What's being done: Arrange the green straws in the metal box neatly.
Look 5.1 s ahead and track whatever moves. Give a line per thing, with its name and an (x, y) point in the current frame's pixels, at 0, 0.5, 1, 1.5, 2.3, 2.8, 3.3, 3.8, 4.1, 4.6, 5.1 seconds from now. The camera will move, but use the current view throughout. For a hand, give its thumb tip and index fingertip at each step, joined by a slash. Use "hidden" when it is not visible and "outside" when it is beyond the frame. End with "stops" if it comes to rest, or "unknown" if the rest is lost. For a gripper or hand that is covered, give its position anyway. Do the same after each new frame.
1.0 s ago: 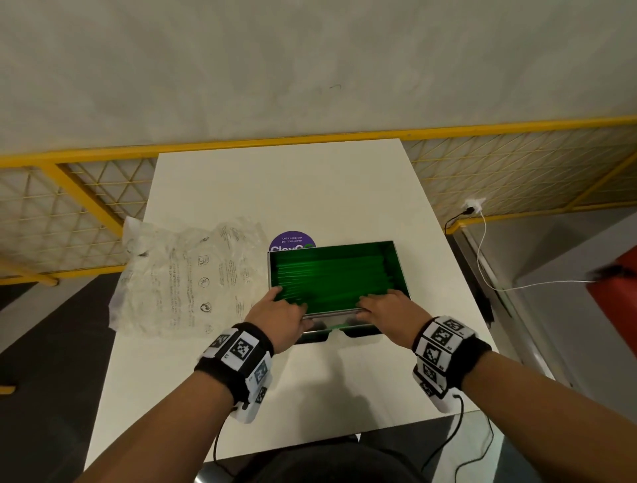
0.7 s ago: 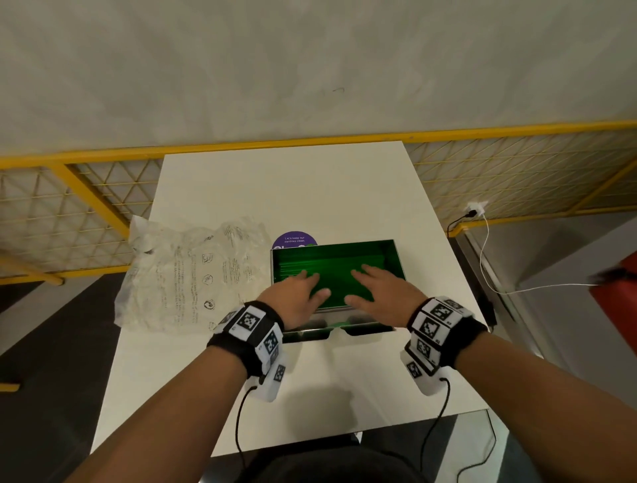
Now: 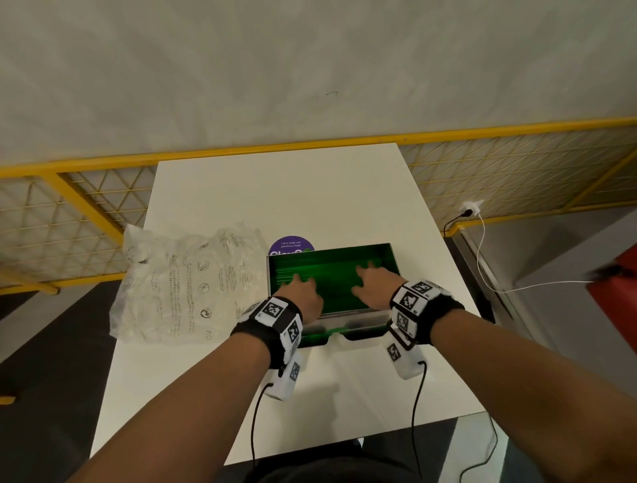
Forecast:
left hand: (319, 294)/(308, 284) (311, 269)/(305, 267) (316, 291)/(310, 295) (317, 299)/(303, 308) (316, 296)/(308, 296) (319, 294)/(317, 265) (315, 290)/(302, 273) (316, 291)/(302, 274) (316, 294)/(303, 287) (315, 289)/(314, 278) (329, 305)/(312, 302)
right hand: (353, 289)/(360, 270) (348, 272)/(343, 265) (353, 295)/(353, 297) (349, 295)/(359, 303) (344, 302)/(338, 278) (345, 292)/(343, 268) (351, 286)/(364, 264) (352, 287)/(359, 267) (353, 283)/(362, 272) (340, 291)/(342, 275) (355, 308)/(357, 305)

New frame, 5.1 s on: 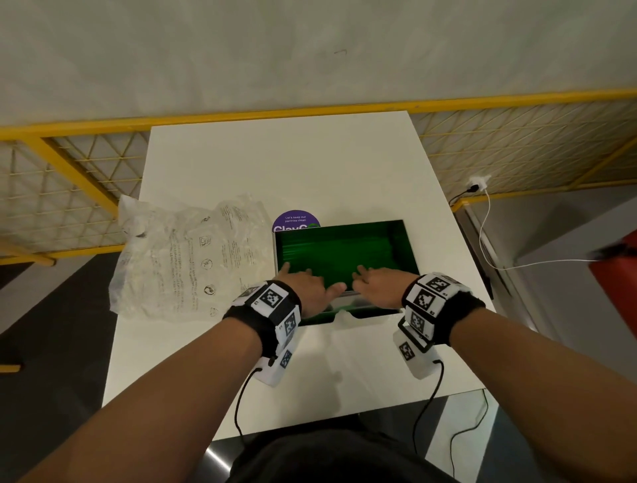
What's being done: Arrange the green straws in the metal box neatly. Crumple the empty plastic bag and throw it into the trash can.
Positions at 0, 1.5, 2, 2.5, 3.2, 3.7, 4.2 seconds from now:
clear printed plastic bag: (192, 259) (192, 259) (192, 259) (192, 259) (189, 278) (189, 308) (309, 346)
left hand: (339, 283)/(320, 279) (319, 276)/(316, 266) (320, 278)/(319, 268) (240, 234)/(230, 207) (177, 298)/(179, 297) (211, 356)/(191, 291) (334, 398)/(338, 355)
right hand: (365, 287)/(367, 284) (316, 345)/(308, 313) (320, 343)/(307, 303) (317, 317)/(302, 310) (205, 338)/(205, 256) (186, 327)/(177, 315) (300, 404)/(326, 280)

